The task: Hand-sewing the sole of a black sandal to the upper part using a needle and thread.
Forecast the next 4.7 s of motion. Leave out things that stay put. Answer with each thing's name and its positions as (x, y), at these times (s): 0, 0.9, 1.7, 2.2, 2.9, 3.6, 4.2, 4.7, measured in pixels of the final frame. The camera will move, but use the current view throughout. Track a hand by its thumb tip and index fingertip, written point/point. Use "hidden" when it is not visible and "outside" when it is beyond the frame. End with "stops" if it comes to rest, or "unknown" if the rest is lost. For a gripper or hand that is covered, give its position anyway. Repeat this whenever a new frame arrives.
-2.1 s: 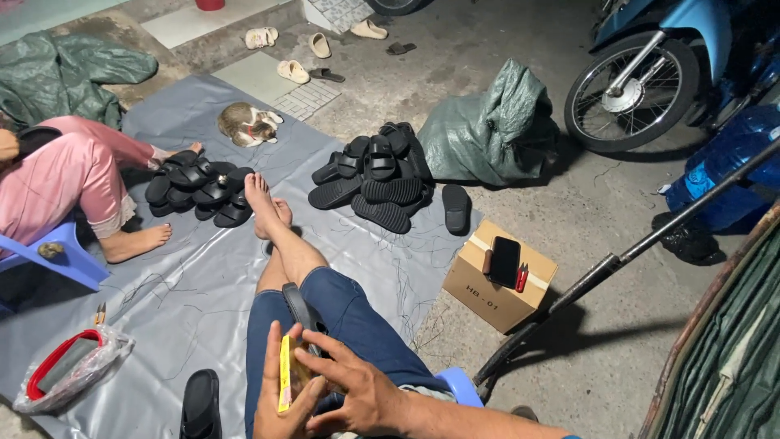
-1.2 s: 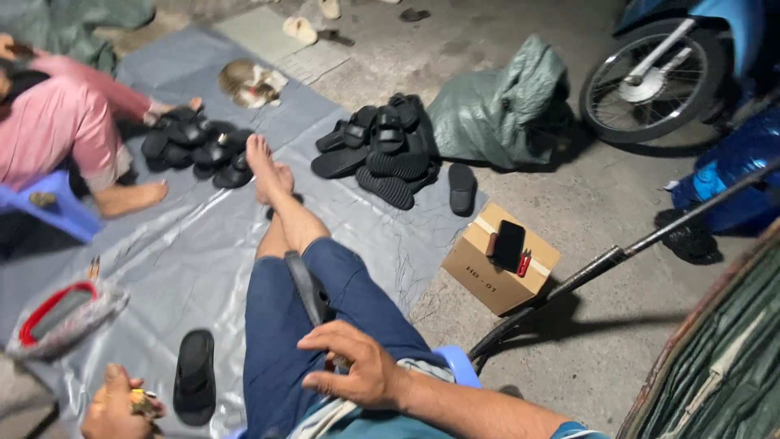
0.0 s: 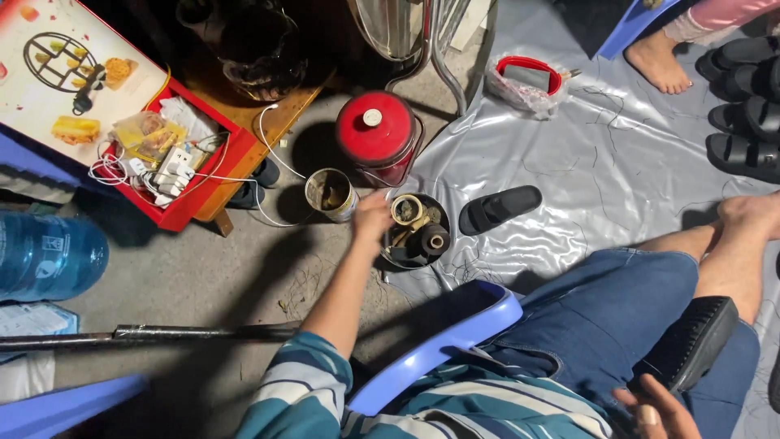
left hand: (385, 214)/(387, 197) outside unknown
right hand: (651, 411)/(648, 380) outside outside outside outside outside outside outside

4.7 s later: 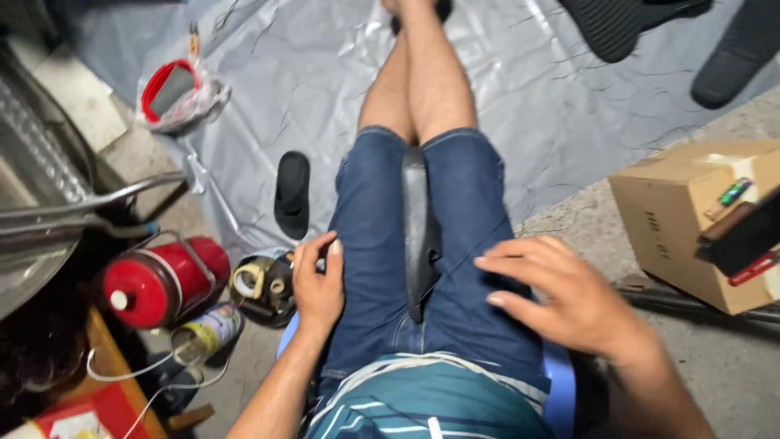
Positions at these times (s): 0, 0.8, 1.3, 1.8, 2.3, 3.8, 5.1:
wooden-handled sewing awl: (725, 222) (725, 222) (725, 222) (725, 222) (725, 227) (580, 238) (435, 304)
left hand: (334, 244)/(334, 233) (420, 318)/(395, 264) (421, 321)/(399, 269) (420, 318)/(403, 268) (423, 317)/(405, 265) (404, 317)/(397, 270) (405, 316)/(394, 267)
right hand: (499, 297)/(486, 260) (458, 224)/(446, 211) outside (584, 156)/(577, 175) (745, 216)/(759, 217) (588, 250)/(562, 209) (440, 312)/(424, 301)

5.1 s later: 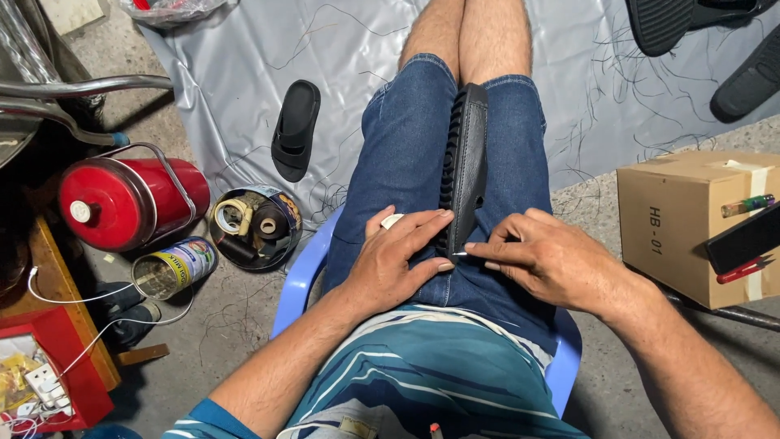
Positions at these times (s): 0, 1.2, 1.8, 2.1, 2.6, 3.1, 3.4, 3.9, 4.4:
black sandal: (464, 168) (463, 169) (465, 159) (463, 163) (470, 171) (478, 179) (470, 173) (460, 174) (465, 165)
wooden-handled sewing awl: (487, 255) (484, 246) (482, 246) (491, 250) hidden hidden hidden (479, 253) (519, 246)
left hand: (450, 264)/(451, 211) (450, 265)/(452, 213) (461, 264)/(459, 214) (466, 265)/(466, 213) unknown
right hand: (490, 265)/(472, 252) (505, 263)/(467, 248) (488, 255)/(471, 244) (482, 255)/(474, 245) (490, 257)/(479, 242) (490, 259)/(476, 241) (486, 265)/(470, 250) (484, 269)/(466, 251) (550, 272)/(508, 233)

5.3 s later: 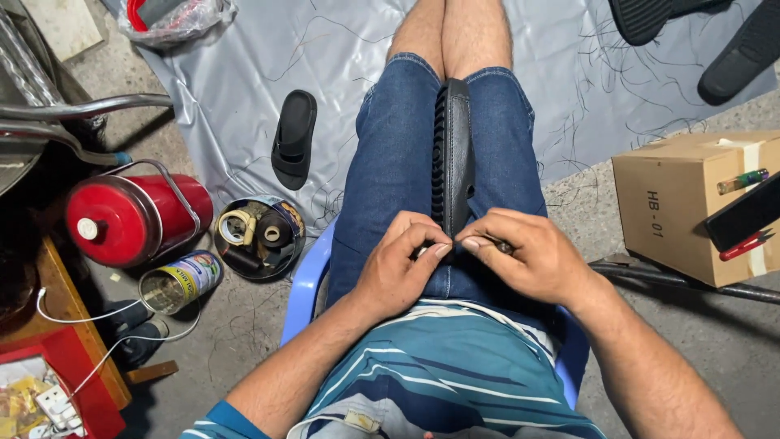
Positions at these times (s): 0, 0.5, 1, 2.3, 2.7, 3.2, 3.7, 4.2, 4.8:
wooden-handled sewing awl: (497, 245) (508, 255) (513, 233) hidden (507, 247) (494, 244) (505, 241) (489, 230) (498, 260)
left hand: (445, 247)/(448, 241) (443, 255)/(449, 251) (448, 235)/(453, 225) (442, 261)/(448, 255) (442, 265)/(447, 259) (422, 257)/(426, 243) (425, 273)/(429, 272) (447, 270)/(438, 220) (346, 220)/(354, 235)
right hand: (465, 249)/(457, 246) (474, 259)/(473, 260) (491, 239)/(478, 223) (760, 181)/(766, 173) (495, 250)/(488, 223) (474, 257)/(476, 242) (484, 242)/(489, 236) (468, 221)/(465, 218) (485, 270)/(476, 246)

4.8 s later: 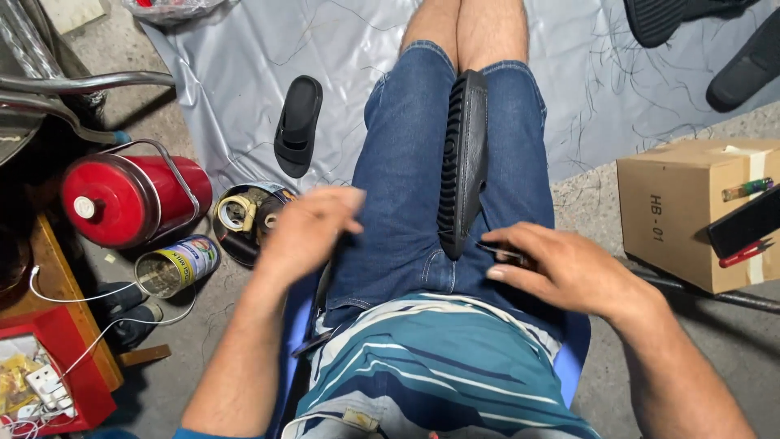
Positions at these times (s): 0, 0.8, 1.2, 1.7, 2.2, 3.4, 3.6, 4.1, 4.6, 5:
wooden-handled sewing awl: (508, 255) (495, 226) (494, 227) (486, 231) (491, 230) (538, 222) (544, 238) (509, 244) (560, 213) (519, 213)
left hand: (356, 208)/(363, 224) (452, 245)/(456, 187) (452, 244)/(457, 188) (458, 243)/(462, 187) (463, 239)/(463, 193) (474, 244)/(483, 198) (480, 225)/(487, 216) (456, 248)/(464, 243) (433, 244)/(453, 216) (452, 295)/(472, 279)
right hand: (495, 264)/(486, 240) (512, 232)/(470, 217) (510, 236)/(469, 218) (502, 234)/(471, 218) (481, 231)/(478, 219) (565, 240)/(521, 205) (542, 243)/(514, 202) (484, 245)/(485, 243) (559, 212)/(569, 169) (493, 216)/(486, 203)

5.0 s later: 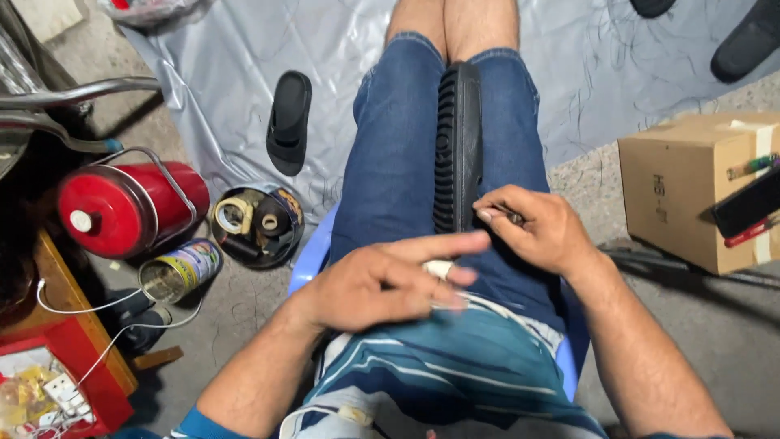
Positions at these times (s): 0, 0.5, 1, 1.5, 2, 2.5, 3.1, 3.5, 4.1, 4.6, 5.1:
wooden-handled sewing awl: (511, 216) (520, 233) (490, 226) (491, 225) (484, 229) (487, 223) (482, 227) (489, 230) (530, 221) (519, 221) (509, 221)
left hand: (440, 313)/(460, 295) (416, 237)/(433, 221) (446, 244)/(450, 187) (452, 245)/(452, 182) (457, 244)/(456, 185) (465, 241)/(458, 180) (444, 235)/(454, 223) (426, 236)/(468, 200) (467, 225)/(471, 218) (449, 256)/(456, 250) (433, 256)/(442, 251)
right hand: (485, 220)/(477, 207) (495, 240)/(478, 215) (507, 232)/(468, 218) (509, 228)/(468, 216) (495, 237)/(468, 218) (477, 226)/(468, 216) (475, 228)/(468, 221) (496, 241)/(471, 218) (513, 239)/(499, 182) (580, 179)/(577, 173) (489, 220)/(479, 212)

